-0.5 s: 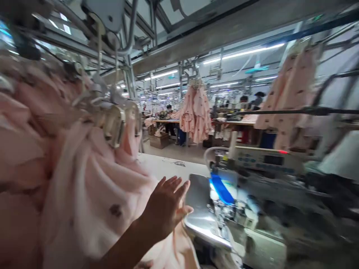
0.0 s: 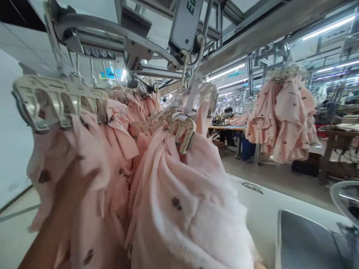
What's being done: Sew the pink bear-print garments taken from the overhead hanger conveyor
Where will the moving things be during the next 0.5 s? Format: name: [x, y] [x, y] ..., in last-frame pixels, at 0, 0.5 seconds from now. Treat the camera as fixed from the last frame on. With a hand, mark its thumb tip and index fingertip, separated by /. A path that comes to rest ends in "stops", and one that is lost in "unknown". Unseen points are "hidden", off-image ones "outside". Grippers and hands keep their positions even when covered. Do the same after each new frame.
pink bear-print garment: [84, 187] [152, 181]
left hand: [95, 167]/[82, 157] [137, 145]/[142, 140]

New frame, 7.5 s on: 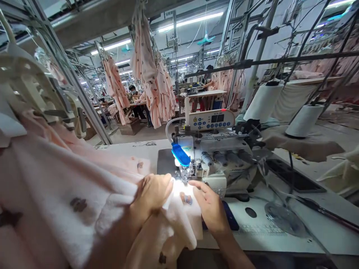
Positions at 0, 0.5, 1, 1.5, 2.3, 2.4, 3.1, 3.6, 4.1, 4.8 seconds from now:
pink bear-print garment: [84, 213] [85, 212] [98, 203] [109, 197] [114, 195] [116, 194] [112, 200] [114, 206] [112, 208] [123, 194]
right hand: [193, 186]/[188, 185] [195, 244]/[187, 204] [186, 202]/[184, 205] [188, 202]/[183, 200] [191, 199]/[182, 190] [191, 194]/[185, 185] [184, 220]/[186, 213] [195, 248]/outside [210, 237]/[203, 249] [199, 197]/[192, 196]

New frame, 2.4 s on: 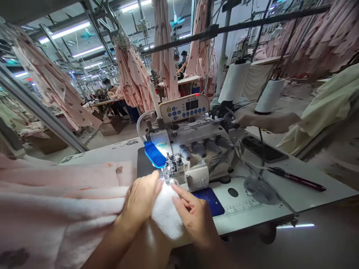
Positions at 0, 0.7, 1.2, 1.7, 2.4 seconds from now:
pink bear-print garment: [79, 224] [72, 235] [72, 246] [67, 252] [86, 223]
left hand: [157, 180]/[155, 188] [164, 237]/[173, 230] [174, 265]/[182, 256] [180, 258]/[179, 243] [152, 208]/[165, 187]
right hand: [173, 196]/[167, 185] [170, 225]/[171, 215] [181, 259]/outside [194, 247]/[188, 262] [181, 198]/[174, 198]

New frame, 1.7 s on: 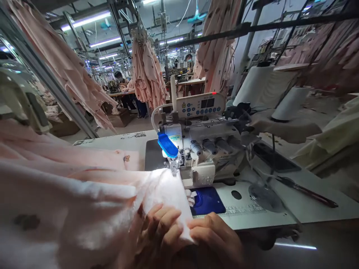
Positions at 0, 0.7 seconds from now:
pink bear-print garment: [87, 213] [102, 194]
left hand: [183, 237]/[182, 225] [158, 193]/[172, 176]
right hand: [198, 230]/[190, 241] [188, 188]/[181, 187]

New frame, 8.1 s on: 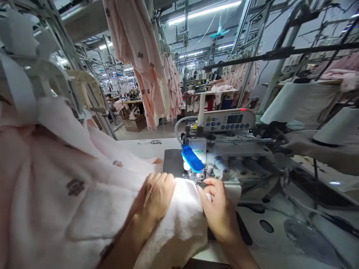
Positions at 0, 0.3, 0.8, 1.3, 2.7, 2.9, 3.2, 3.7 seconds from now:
pink bear-print garment: [84, 205] [79, 204] [52, 214] [70, 212] [108, 200] [110, 201] [111, 197] [111, 213]
left hand: [172, 180]/[170, 188] [168, 201]/[176, 201] [163, 256]/[168, 259] [189, 242]/[199, 242] [182, 190]/[181, 194] [183, 185]/[181, 189] [194, 197]/[189, 185] [189, 250]/[201, 243]
right hand: [201, 186]/[204, 183] [200, 220]/[202, 197] [164, 239]/[153, 212] [195, 212]/[199, 216] [200, 216]/[192, 203] [199, 213]/[191, 196] [199, 214]/[200, 193] [188, 245]/[191, 260]

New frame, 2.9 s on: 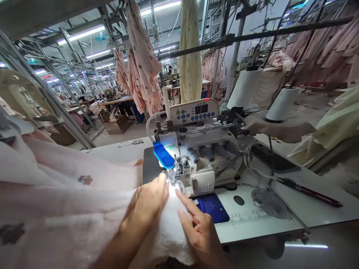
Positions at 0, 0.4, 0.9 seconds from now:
pink bear-print garment: [79, 224] [79, 220] [80, 239]
left hand: [163, 184]/[162, 189] [173, 194]/[169, 183] [172, 249]/[181, 240]
right hand: [179, 209]/[172, 193] [179, 210]/[180, 188] [170, 245]/[177, 258]

